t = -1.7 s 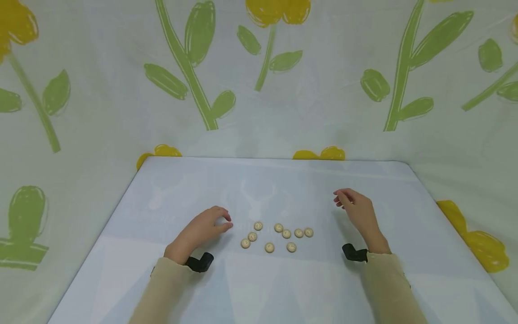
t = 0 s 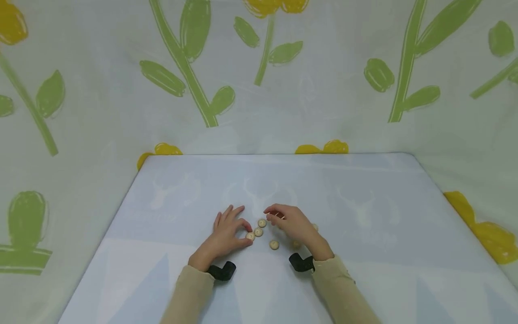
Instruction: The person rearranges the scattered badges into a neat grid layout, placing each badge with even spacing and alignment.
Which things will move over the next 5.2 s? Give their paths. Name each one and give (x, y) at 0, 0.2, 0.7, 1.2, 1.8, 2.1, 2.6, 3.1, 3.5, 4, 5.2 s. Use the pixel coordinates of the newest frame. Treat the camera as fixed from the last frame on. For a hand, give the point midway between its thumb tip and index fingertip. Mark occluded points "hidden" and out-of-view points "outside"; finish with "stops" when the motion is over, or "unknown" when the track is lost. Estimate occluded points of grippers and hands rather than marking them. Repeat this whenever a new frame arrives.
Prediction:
round cream badge: (258, 231) (258, 231) (258, 233) (258, 233) (261, 232) (261, 232) (258, 233) (260, 230) (260, 229) (262, 222) (259, 208)
right hand: (264, 217) (261, 224) (258, 234) (257, 234) (259, 234) (259, 235) (256, 234) (256, 231) (256, 229) (259, 223) (257, 209)

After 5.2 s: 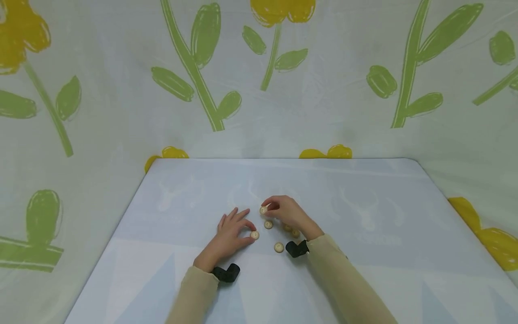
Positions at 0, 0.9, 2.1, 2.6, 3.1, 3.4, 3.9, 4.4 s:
round cream badge: (264, 210) (258, 216) stops
right hand: (262, 211) (257, 217) (256, 219) (256, 219) (256, 216) (259, 216) (264, 223) (265, 225)

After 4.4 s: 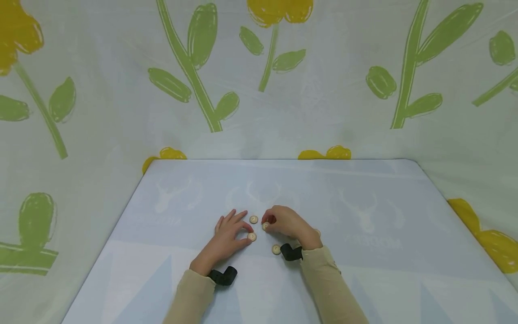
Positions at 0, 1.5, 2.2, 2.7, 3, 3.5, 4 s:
round cream badge: (265, 226) (268, 220) (268, 216) (267, 212) (264, 210) (258, 206) (255, 204)
right hand: (263, 227) (265, 223) (265, 217) (265, 214) (263, 212) (256, 206) (253, 205)

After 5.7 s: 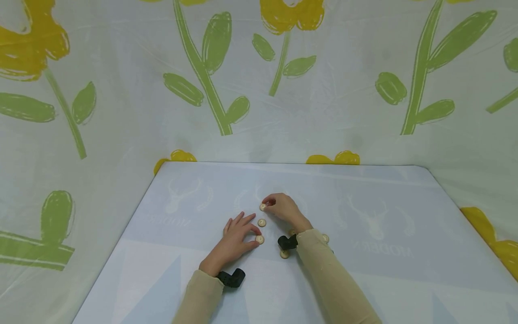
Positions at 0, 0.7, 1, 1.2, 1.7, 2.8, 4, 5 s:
right hand: (262, 207) (262, 209) (262, 209) (262, 209) (262, 209) (265, 203) (280, 220) (282, 243)

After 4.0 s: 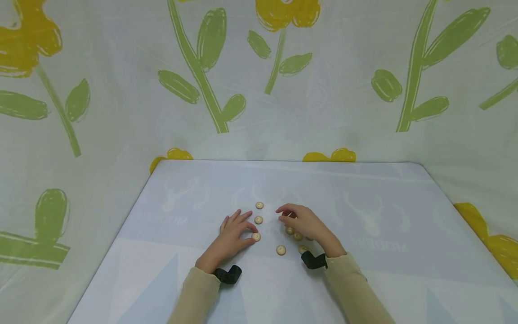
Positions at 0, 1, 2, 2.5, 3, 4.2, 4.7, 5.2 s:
round cream badge: (281, 250) (281, 250) (281, 252) (282, 251) (282, 253) (284, 240) (287, 227) (290, 218)
right hand: (276, 217) (278, 241) (280, 255) (281, 253) (281, 254) (283, 240) (285, 228) (288, 219)

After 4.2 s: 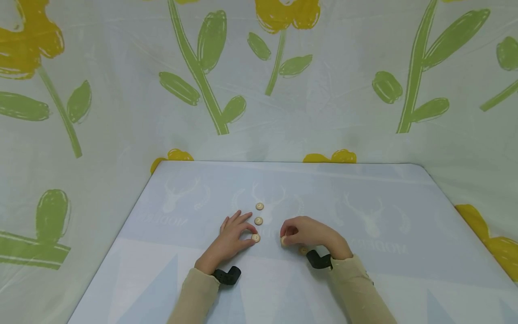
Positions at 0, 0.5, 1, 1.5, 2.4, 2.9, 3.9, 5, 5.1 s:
round cream badge: (284, 240) (286, 228) (290, 219) (291, 220) (287, 216) (281, 212) (276, 207) stops
right hand: (282, 241) (284, 228) (288, 220) (290, 220) (286, 217) (280, 213) (275, 209) stops

